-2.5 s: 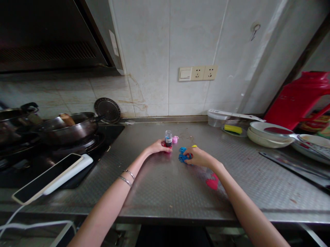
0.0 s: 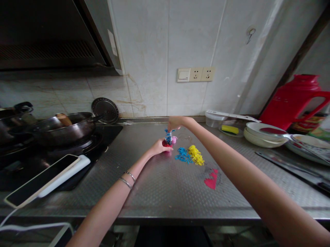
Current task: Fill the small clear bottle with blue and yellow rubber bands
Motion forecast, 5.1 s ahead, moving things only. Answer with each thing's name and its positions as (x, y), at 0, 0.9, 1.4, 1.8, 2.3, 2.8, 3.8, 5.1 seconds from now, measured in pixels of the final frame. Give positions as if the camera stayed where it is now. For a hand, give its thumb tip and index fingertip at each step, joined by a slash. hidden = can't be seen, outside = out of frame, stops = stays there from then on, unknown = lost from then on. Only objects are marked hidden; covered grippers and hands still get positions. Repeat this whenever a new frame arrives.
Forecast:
bunch of blue rubber bands: hidden hidden hidden hidden (182, 150) (178, 150) (170, 125) (168, 132)
right hand: (168, 135)/(171, 132) (171, 132)/(168, 131) (170, 129)/(166, 128) (182, 143)/(177, 141) (184, 154)/(180, 150) (183, 151)/(179, 151) (173, 127)/(171, 126) (169, 130)/(166, 130)

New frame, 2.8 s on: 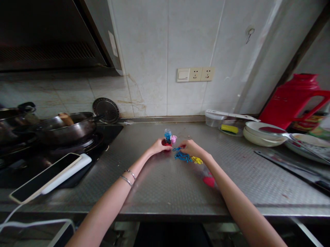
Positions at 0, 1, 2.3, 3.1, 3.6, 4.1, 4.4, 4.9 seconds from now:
bunch of blue rubber bands: (177, 149) (169, 124) (167, 131) hidden hidden hidden hidden hidden
bunch of blue rubber bands: hidden hidden hidden hidden hidden (186, 156) (185, 154) (180, 134)
right hand: (182, 150)/(178, 149) (172, 126)/(170, 125) (168, 129)/(166, 129) (180, 134)/(178, 135) (193, 160)/(188, 156) (190, 156)/(187, 156) (190, 154)/(187, 156) (181, 135)/(180, 136)

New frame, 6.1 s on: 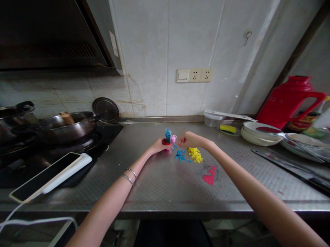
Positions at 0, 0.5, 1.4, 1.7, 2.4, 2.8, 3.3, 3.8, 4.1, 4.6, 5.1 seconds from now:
small clear bottle: (168, 137) (168, 137) (168, 137) (168, 137) (168, 137) (168, 137) (168, 138) (167, 138) (168, 138) (163, 133) (158, 130)
bunch of blue rubber bands: (180, 155) (180, 155) (178, 155) (177, 156) (172, 128) (168, 130) (168, 132) hidden hidden hidden hidden
left hand: (172, 148)/(172, 142) (172, 148)/(172, 142) (172, 148)/(172, 142) (172, 147)/(172, 142) (172, 148)/(172, 142) (172, 148)/(173, 141) (172, 148)/(172, 141) (173, 148)/(172, 142) (172, 148)/(172, 142) (169, 142)/(168, 141) (164, 137)/(162, 135)
right hand: (183, 144)/(180, 146) (192, 160)/(188, 160) (182, 158)/(176, 156) (181, 156)/(177, 157) (176, 129)/(172, 128) (170, 129)/(166, 130) (166, 128)/(169, 131) (163, 133)/(161, 130) (163, 126)/(167, 133) (178, 133)/(175, 133) (171, 142)/(168, 142)

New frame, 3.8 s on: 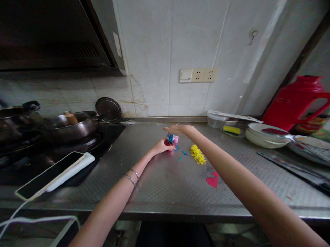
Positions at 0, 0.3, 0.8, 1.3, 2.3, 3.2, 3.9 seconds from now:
small clear bottle: (170, 139) (171, 138) (165, 133) (160, 130) (169, 136) stops
left hand: (175, 148)/(175, 142) (175, 149)/(175, 143) (172, 142)/(170, 141) (166, 138)/(165, 136) (174, 147)/(172, 144) stops
right hand: (166, 133)/(164, 130) (166, 126)/(169, 134) (181, 134)/(178, 134) (173, 143)/(170, 143) (179, 148)/(177, 148) (179, 150)/(177, 150) (180, 150)/(175, 150)

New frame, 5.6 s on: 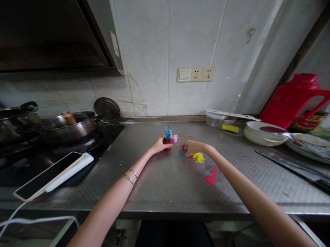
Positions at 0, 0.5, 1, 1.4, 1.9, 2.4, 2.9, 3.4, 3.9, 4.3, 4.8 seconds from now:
bunch of blue rubber bands: (183, 152) (181, 152) (178, 157) (177, 157) (174, 138) (167, 128) hidden hidden hidden hidden hidden
right hand: (187, 156)/(181, 151) (186, 152)/(181, 152) (182, 159)/(176, 157) (182, 158)/(177, 160) (179, 140)/(174, 140) (168, 126)/(167, 127) (164, 125)/(168, 131) (163, 127)/(167, 135) (169, 120)/(170, 127) (195, 139)/(191, 138) (196, 149)/(192, 144)

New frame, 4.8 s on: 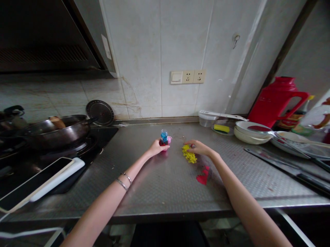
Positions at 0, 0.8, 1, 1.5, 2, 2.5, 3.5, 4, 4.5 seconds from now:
small clear bottle: (164, 138) (175, 137) stops
bunch of yellow rubber bands: (186, 148) (186, 147) (187, 146) (188, 144) (190, 143) (188, 136) (173, 127) (173, 128) (173, 131)
left hand: (169, 147)/(168, 142) (180, 146)/(176, 144) stops
right hand: (188, 150)/(184, 145) (188, 147)/(186, 145) (188, 147)/(186, 144) (189, 145)/(187, 143) (191, 144)/(190, 143) (189, 137)/(187, 136) (175, 131)/(171, 129) (175, 130)/(170, 127) (171, 125)/(174, 130)

